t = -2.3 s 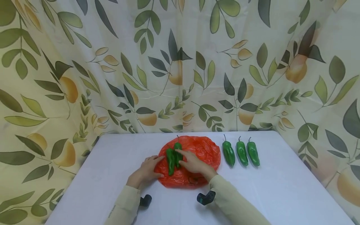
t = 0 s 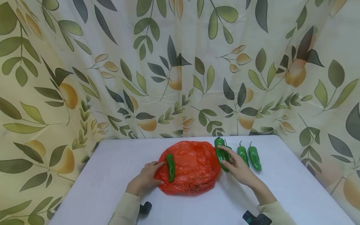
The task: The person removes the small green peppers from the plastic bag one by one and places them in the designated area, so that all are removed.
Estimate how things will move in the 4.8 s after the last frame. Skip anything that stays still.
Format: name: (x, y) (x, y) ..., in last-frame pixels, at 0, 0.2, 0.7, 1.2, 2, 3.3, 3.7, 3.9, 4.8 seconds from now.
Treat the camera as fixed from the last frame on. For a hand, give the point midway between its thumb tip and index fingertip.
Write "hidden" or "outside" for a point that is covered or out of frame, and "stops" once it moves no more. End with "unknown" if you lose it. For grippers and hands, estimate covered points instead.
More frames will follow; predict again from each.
small green pepper: (222, 154) (229, 153) (236, 152) (249, 150) (264, 155) (266, 159) stops
right hand: (225, 154) (233, 150) (241, 150) (252, 148) (270, 152) (274, 156) (275, 155) (277, 154) (259, 148)

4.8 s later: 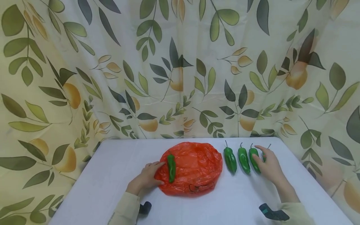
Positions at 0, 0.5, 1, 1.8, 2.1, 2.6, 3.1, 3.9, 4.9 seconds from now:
small green pepper: (172, 168) (172, 168) (172, 168) (172, 168) (172, 168) (171, 167) (172, 168) (183, 165) (209, 162)
right hand: (260, 150) (248, 152) (231, 155) (191, 164) (184, 166) (176, 167) (175, 170) (190, 164) (212, 158)

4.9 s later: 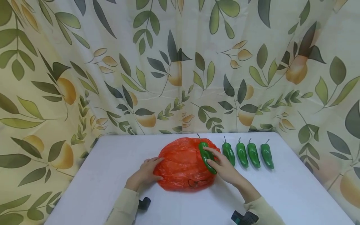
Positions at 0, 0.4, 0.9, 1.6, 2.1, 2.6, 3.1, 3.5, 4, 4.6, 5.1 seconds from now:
small green pepper: (208, 157) (217, 153) (224, 151) (239, 148) (252, 148) (262, 147) (267, 151) (267, 151) (274, 152) (280, 155) (279, 156)
right hand: (211, 153) (221, 149) (228, 147) (244, 143) (256, 141) (268, 142) (273, 144) (273, 145) (280, 146) (287, 149) (285, 153)

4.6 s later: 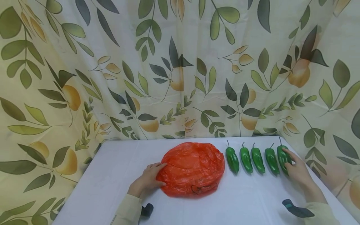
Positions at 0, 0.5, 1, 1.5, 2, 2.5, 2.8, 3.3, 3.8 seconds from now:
right hand: (292, 153) (291, 157) (295, 157) (298, 157) (296, 154) (294, 148) (286, 146) (278, 145) (267, 146)

